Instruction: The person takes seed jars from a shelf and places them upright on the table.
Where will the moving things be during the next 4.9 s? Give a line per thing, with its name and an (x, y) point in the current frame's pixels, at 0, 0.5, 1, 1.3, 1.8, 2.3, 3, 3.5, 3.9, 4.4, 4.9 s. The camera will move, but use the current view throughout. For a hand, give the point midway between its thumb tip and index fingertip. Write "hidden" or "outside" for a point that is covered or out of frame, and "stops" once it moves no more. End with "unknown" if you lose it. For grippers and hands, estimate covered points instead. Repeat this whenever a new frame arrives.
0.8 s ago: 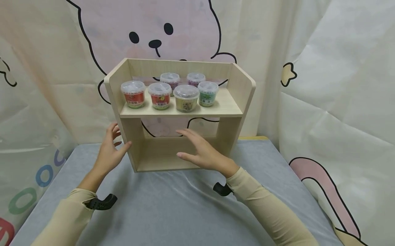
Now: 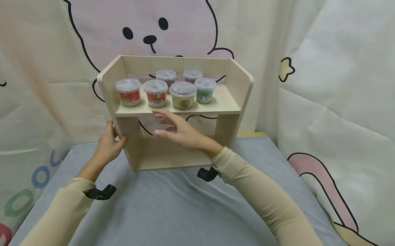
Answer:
red-label seed jar: (129, 92) (129, 92) (129, 92) (128, 91) (124, 97) (125, 99) (127, 108) (142, 133) (148, 153) (145, 170) (141, 180)
right hand: (156, 122) (140, 104) (129, 91) (129, 87) (129, 89) (126, 91) (128, 105) (143, 131) (149, 153) (144, 172) (141, 180)

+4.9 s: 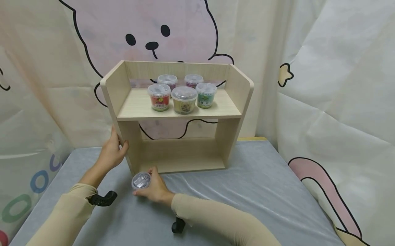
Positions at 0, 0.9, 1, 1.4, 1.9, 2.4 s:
right hand: (141, 184) (153, 154) (156, 148) (164, 118) (164, 98) (163, 91)

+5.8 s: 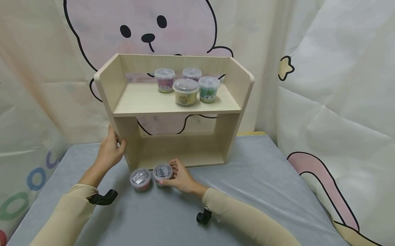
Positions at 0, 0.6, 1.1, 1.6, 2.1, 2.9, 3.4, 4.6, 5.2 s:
wide yellow-label seed jar: (186, 92) (186, 92) (186, 92) (186, 92) (186, 92) (186, 92) (186, 93) (183, 96) (184, 103)
right hand: (166, 173) (164, 177) (166, 175) (170, 169) (177, 151) (201, 107) (197, 87) (187, 86) (190, 95)

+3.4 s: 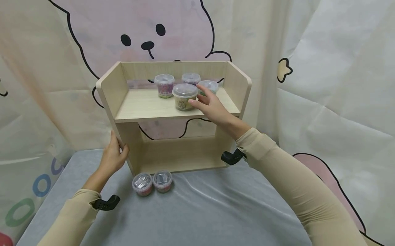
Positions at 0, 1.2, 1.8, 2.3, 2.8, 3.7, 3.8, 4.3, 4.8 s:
wide yellow-label seed jar: (185, 97) (182, 100) (183, 107) (181, 127) (182, 148) (183, 164) (184, 166) (183, 174) (183, 178)
right hand: (196, 91) (186, 91) (188, 99) (187, 118) (187, 144) (188, 162) (188, 164) (187, 172) (187, 176)

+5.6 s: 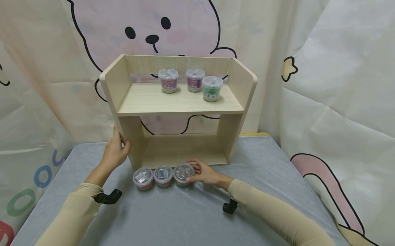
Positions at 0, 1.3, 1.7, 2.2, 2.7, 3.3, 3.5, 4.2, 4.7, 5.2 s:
green-label seed jar: (212, 89) (212, 89) (212, 89) (212, 89) (212, 89) (212, 89) (211, 89) (213, 92) (212, 94) (208, 108)
right hand: (189, 171) (195, 136) (205, 114) (229, 81) (225, 77) (218, 81) (216, 83) (219, 86) (218, 89) (213, 104)

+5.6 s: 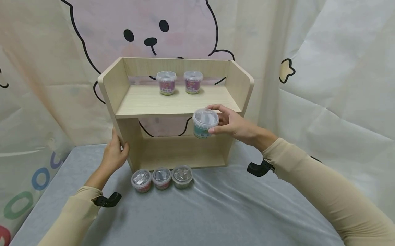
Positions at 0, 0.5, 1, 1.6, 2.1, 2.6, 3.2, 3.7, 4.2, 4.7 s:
green-label seed jar: (205, 123) (203, 146) (204, 161) (203, 171) (202, 173) stops
right hand: (210, 121) (207, 145) (209, 161) (208, 171) (207, 173) (208, 166) (208, 155) (199, 140) (195, 107) (183, 86)

